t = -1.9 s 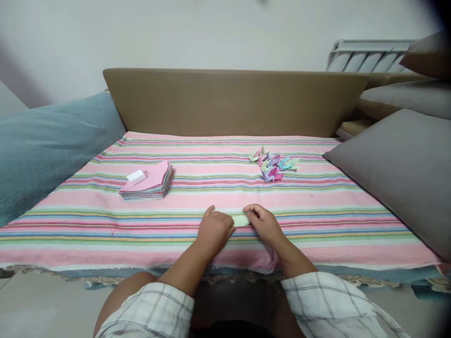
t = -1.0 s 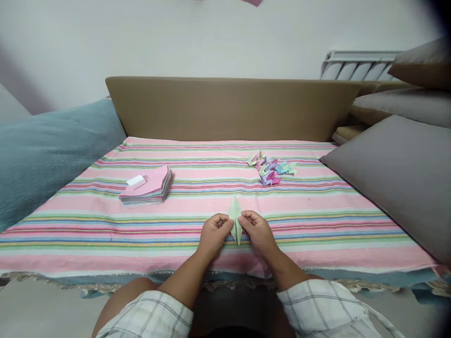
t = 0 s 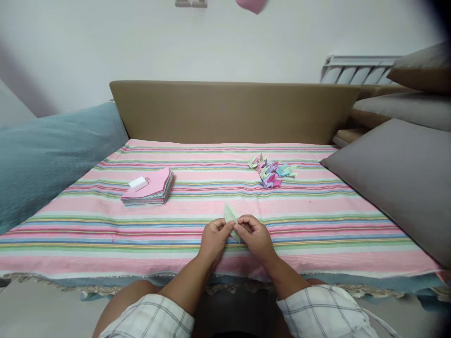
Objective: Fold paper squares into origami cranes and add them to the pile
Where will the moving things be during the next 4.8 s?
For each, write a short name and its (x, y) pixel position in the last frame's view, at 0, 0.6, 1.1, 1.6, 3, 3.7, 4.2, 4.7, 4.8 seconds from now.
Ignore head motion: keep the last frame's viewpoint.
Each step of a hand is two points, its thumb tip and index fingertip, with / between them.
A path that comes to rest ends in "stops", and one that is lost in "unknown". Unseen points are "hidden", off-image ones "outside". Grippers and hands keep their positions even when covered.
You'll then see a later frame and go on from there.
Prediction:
light green origami paper: (232, 221) (231, 218) (236, 217) (234, 217) (238, 223) (235, 225) (236, 228) (240, 231) (239, 232)
left hand: (236, 222)/(235, 228) (236, 222)/(238, 225) (236, 224)/(241, 224) (233, 222)/(239, 224) (236, 226)/(236, 224) (235, 226)/(229, 217) (236, 225)/(232, 226) (239, 229)/(236, 230) (238, 228)/(235, 229)

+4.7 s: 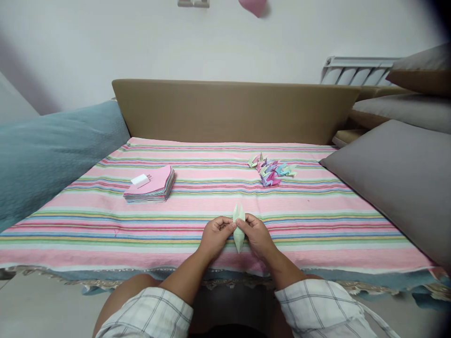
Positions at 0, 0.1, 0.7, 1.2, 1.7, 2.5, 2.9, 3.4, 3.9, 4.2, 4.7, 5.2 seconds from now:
light green origami paper: (239, 227) (239, 228) (236, 234) (235, 239) (233, 240) (236, 232) (238, 229) (235, 231) (235, 235) (236, 236) (238, 238) (239, 233)
left hand: (238, 224)/(235, 226) (238, 223)/(234, 225) (236, 222)/(233, 224) (234, 219)/(231, 224) (237, 223)/(232, 227) (238, 226)/(229, 222) (241, 230)/(231, 226) (242, 232)/(236, 235) (241, 231)/(233, 240) (242, 232)/(235, 242) (244, 235)/(236, 244) (242, 232)/(232, 243)
right hand: (237, 221)/(237, 223) (237, 221)/(237, 224) (232, 226)/(238, 232) (232, 229)/(236, 234) (229, 230)/(238, 237) (234, 222)/(237, 229) (236, 220)/(236, 223) (235, 221)/(235, 227) (236, 220)/(237, 228) (237, 220)/(244, 229) (244, 213)/(242, 227) (234, 223)/(236, 228)

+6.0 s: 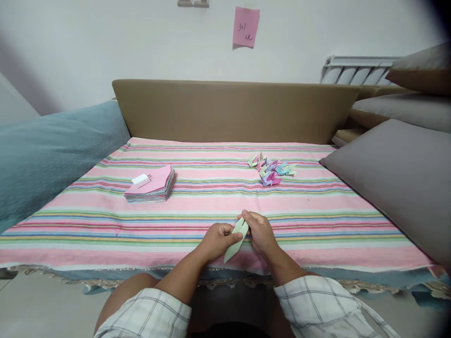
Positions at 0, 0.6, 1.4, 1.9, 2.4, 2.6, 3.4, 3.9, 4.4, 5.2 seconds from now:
light green origami paper: (237, 238) (237, 231) (242, 222) (232, 224) (231, 230) stops
left hand: (245, 235)/(234, 243) (244, 236)/(239, 239) (243, 233)/(238, 244) (233, 219)/(230, 226) (226, 226)/(224, 226) (229, 227)/(230, 227) (231, 234)/(236, 234) (230, 242)/(235, 240) (227, 250)/(236, 252) (231, 248)/(233, 234)
right hand: (243, 211)/(238, 219) (237, 217)/(240, 227) (244, 210)/(244, 219) (234, 217)/(236, 211) (232, 225)/(233, 224) (234, 227)/(232, 227) (239, 230)/(233, 232) (244, 232)/(234, 237) (242, 235)/(234, 244) (239, 237)/(233, 234)

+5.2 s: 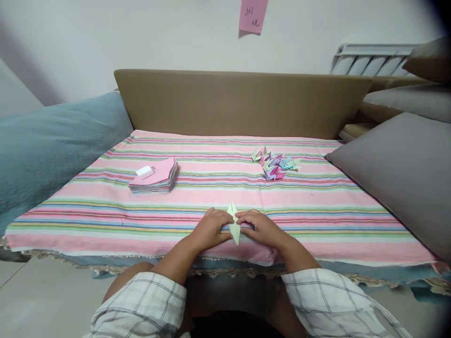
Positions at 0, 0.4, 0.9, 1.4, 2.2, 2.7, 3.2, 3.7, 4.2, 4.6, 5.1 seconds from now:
left hand: (234, 238)/(235, 225) (234, 231)/(234, 227) (232, 225)/(231, 227) (231, 221)/(228, 226) (230, 219)/(231, 214) (231, 219)/(234, 216) (231, 218)/(233, 216) (230, 218)/(228, 219) (230, 215)/(228, 221) (230, 216)/(228, 220) (231, 222)/(230, 223)
right hand: (242, 228)/(236, 225) (240, 221)/(238, 224) (238, 225)/(238, 226) (238, 219)/(239, 223) (239, 217)/(237, 212) (237, 217)/(234, 214) (237, 217)/(234, 214) (237, 216)/(238, 220) (236, 214)/(236, 219) (235, 222)/(236, 218) (237, 221)/(237, 220)

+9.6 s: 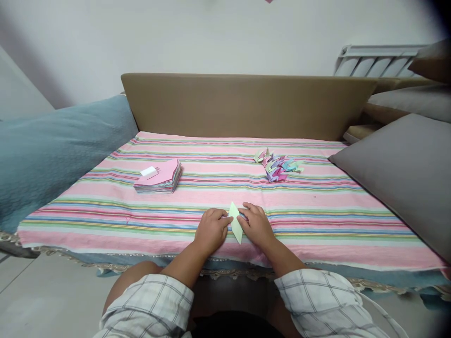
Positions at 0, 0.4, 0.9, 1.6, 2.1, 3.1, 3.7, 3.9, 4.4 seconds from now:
light green origami paper: (235, 223) (233, 219) (231, 218) (235, 227) (236, 227) (235, 216) stops
left hand: (226, 223)/(234, 220) (230, 219)/(232, 219) (231, 215)/(231, 221) (231, 221)/(228, 222) (231, 236)/(238, 225) (233, 223)/(230, 227) (232, 219)/(230, 225) stops
right hand: (239, 216)/(237, 209) (237, 218)/(232, 208) (238, 216)/(233, 211) (238, 219)/(235, 215) (244, 226)/(235, 222) (239, 220)/(240, 225) (239, 218)/(242, 224) stops

